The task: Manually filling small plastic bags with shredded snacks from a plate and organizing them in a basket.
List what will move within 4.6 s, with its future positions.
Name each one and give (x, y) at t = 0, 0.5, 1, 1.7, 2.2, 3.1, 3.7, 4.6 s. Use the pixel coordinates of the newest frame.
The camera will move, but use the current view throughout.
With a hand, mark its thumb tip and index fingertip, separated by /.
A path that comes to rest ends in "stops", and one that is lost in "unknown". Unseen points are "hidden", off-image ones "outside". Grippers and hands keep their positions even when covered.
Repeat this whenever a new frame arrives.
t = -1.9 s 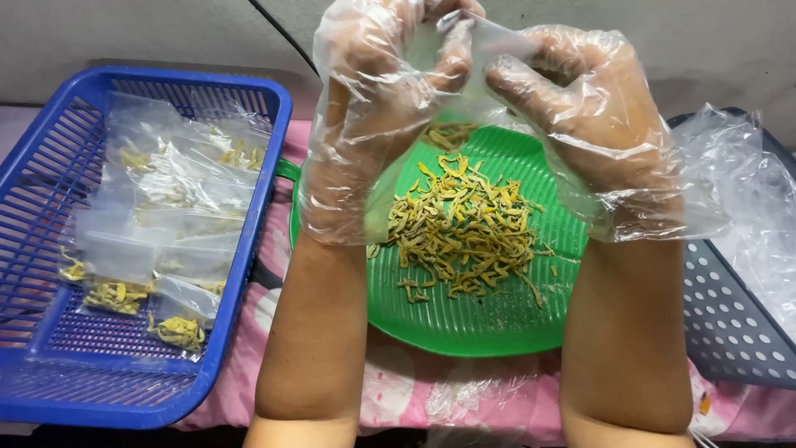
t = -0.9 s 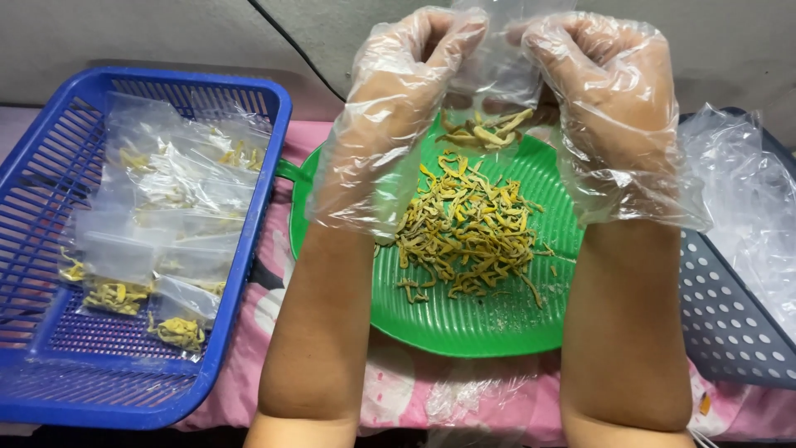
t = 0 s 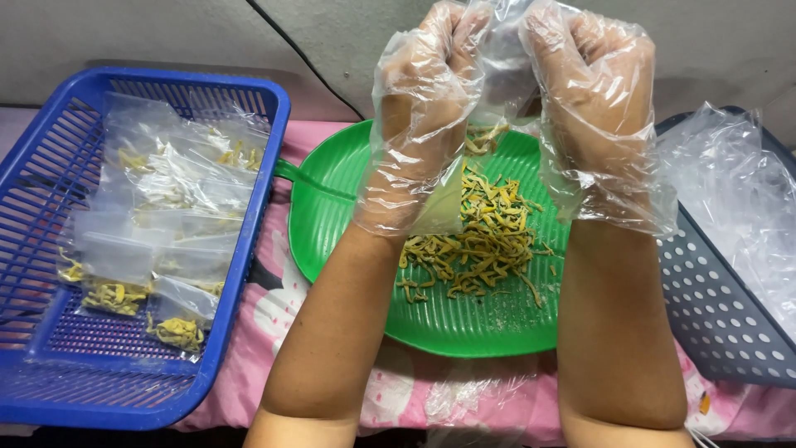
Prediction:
small clear plastic bag with yellow shredded snacks: (501, 75) (500, 75) (502, 75) (502, 75) (502, 75) (521, 83) (510, 126) (499, 75)
left hand: (473, 17)/(479, 35) (474, 21)/(478, 30) (475, 21)/(474, 33) (475, 20)/(476, 36) (475, 22)/(476, 35) (505, 108)/(508, 48) (494, 139)/(526, 76) (493, 87)/outside
right hand: (532, 15)/(542, 80) (523, 26)/(508, 71) (525, 27)/(534, 86) (525, 26)/(547, 83) (526, 28)/(550, 83) (546, 14)/(546, 38) (528, 70)/(532, 95) (552, 58)/(541, 84)

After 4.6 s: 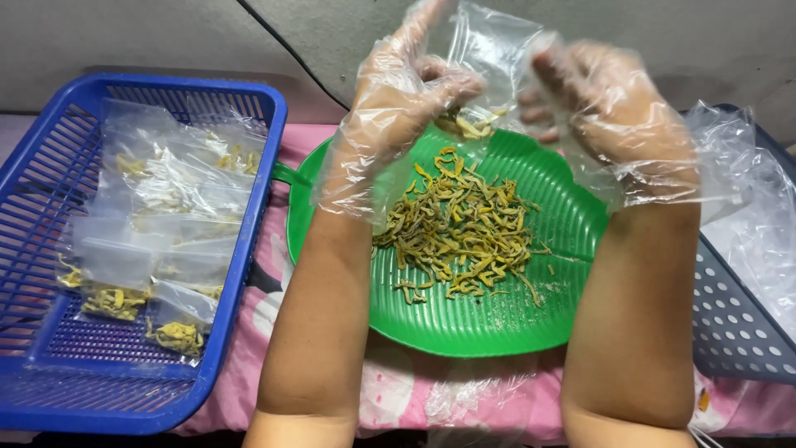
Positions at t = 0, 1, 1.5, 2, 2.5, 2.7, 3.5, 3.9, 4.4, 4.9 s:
small clear plastic bag with yellow shredded snacks: (489, 75) (497, 90) (497, 139) (490, 162) (501, 167) (502, 163) (486, 159) (506, 137) (502, 146) (504, 135)
left hand: (483, 87)/outside (482, 121)/(467, 40) (485, 176)/(461, 94) (468, 204)/(458, 120) (440, 212)/(461, 170) (444, 195)/(462, 162) (430, 182)/(437, 181) (402, 176)/(404, 178) (485, 191)/(476, 155) (451, 143)/(452, 146)
right hand: (538, 57)/(531, 83) (487, 94)/(501, 57) (483, 123)/(463, 114) (456, 176)/(444, 158) (574, 100)/(563, 92) (599, 94)/(586, 81) (594, 96)/(578, 86) (656, 92)/(640, 72) (571, 106)/(571, 98) (630, 106)/(573, 67)

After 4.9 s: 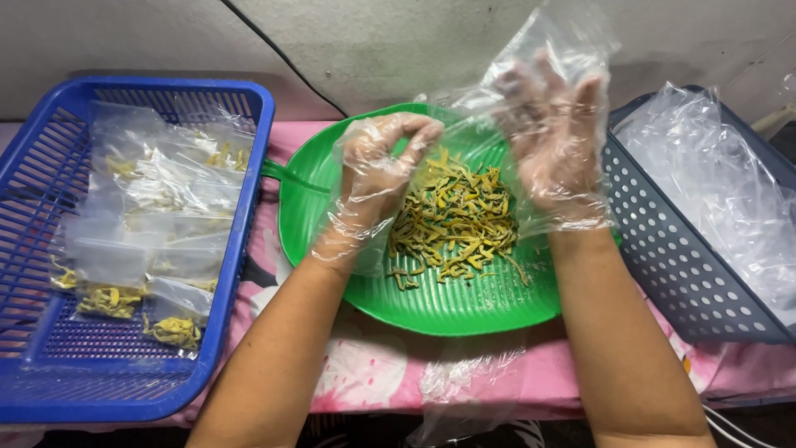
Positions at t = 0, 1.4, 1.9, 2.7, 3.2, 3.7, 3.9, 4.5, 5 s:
small clear plastic bag with yellow shredded snacks: (485, 118) (483, 128) (485, 124) (487, 109) (521, 69) (481, 98) (468, 121) (436, 124) (441, 122)
left hand: (436, 128)/(437, 131) (454, 168)/(447, 152) (421, 133)/(432, 139) (448, 92)/(464, 111) (530, 100)/(518, 64) (489, 21)/(451, 82) (487, 34)/(468, 62) (455, 101)/(433, 0) (452, 66)/outside
right hand: (597, 83)/(547, 53) (553, 104)/(534, 51) (565, 83)/(589, 33) (510, 98)/(514, 69) outside outside/(550, 38) (467, 91)/(469, 11) (487, 69)/(477, 33) (477, 85)/(486, 128)

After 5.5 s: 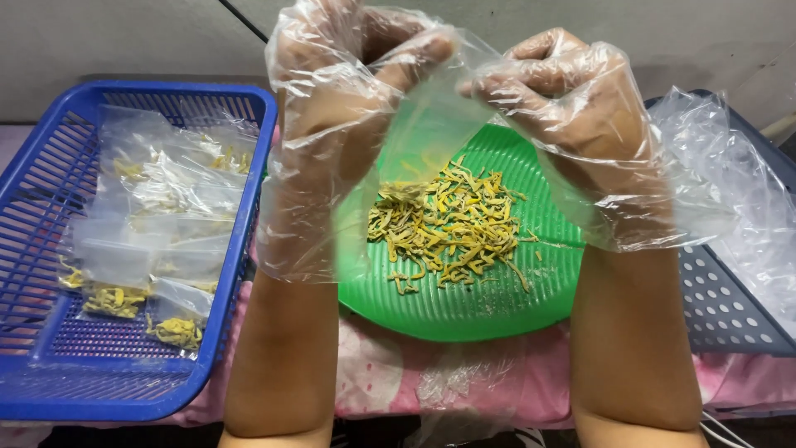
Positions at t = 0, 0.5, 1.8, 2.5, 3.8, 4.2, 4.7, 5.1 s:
small clear plastic bag with yellow shredded snacks: (433, 124) (458, 117) (468, 115) (481, 127) (472, 122) (460, 150) (444, 170) (443, 161)
left hand: (445, 38)/(431, 35) (451, 34)/(434, 41) (462, 71)/(462, 68) (480, 145)/(473, 121) (450, 127)/(442, 125) (454, 137)/(426, 100) (440, 136)/(429, 115) (402, 113)/(395, 67)
right hand: (475, 86)/(472, 79) (531, 42)/(500, 61) (530, 45)/(504, 63) (524, 22)/(502, 49) (500, 128)/(502, 95) (498, 130)/(489, 103) (455, 158)/(470, 154) (476, 135)/(481, 148)

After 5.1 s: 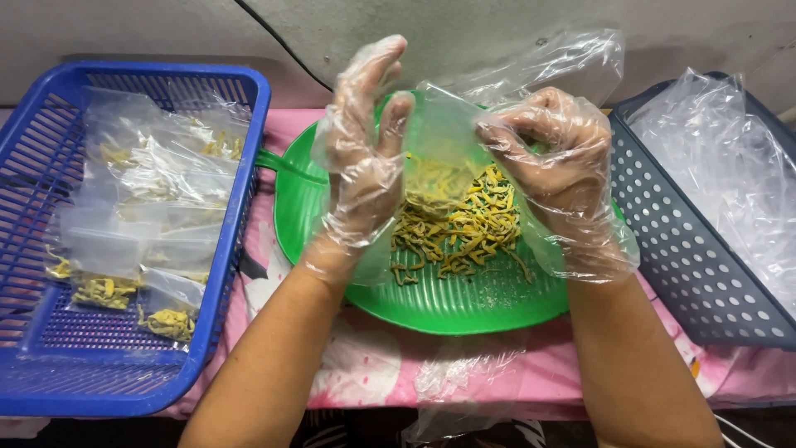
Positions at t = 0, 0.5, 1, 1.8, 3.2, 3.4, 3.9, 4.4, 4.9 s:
small clear plastic bag with yellow shredded snacks: (445, 149) (442, 152) (455, 154) (446, 147) (455, 155) (456, 156) (460, 146) (455, 140) (465, 137)
left hand: (403, 96)/(395, 46) (414, 108)/(414, 101) (449, 133)/(452, 118) (428, 127)/(428, 105) (456, 145)/(449, 118) (457, 147)/(452, 118) (448, 132)/(444, 113) (425, 117)/(441, 116) (435, 119)/(446, 115)
right hand: (481, 121)/(486, 135) (467, 135)/(478, 120) (467, 126)/(475, 121) (488, 114)/(489, 92) (474, 115)/(499, 103) (471, 120)/(479, 130) (498, 103)/(486, 103) (486, 116)/(474, 107) (486, 109)/(484, 135)

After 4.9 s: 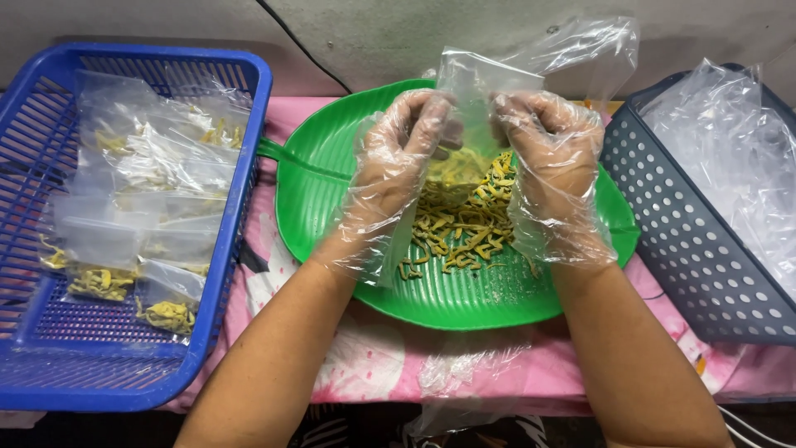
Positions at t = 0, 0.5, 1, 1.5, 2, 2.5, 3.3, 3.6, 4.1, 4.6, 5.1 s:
small clear plastic bag with yellow shredded snacks: (473, 127) (479, 140) (483, 153) (468, 156) (460, 153) (457, 157) (472, 165) stops
left hand: (442, 108)/(453, 104) (461, 124)/(441, 73) (474, 157)/(473, 118) (456, 113)/(443, 106) (434, 114)/(432, 109) (428, 112)/(433, 94) (457, 138)/(458, 133) (469, 180)/(458, 128) (470, 171)/(456, 175) (477, 174)/(460, 183) (472, 156)/(460, 175)
right hand: (496, 98)/(493, 125) (511, 91)/(506, 113) (509, 108)/(515, 85) (492, 115)/(475, 118) (477, 114)/(465, 131) (477, 118)/(464, 159) (472, 119)/(479, 129) (484, 122)/(492, 153) (480, 112)/(484, 126) (492, 110)/(490, 114) (509, 105)/(493, 103)

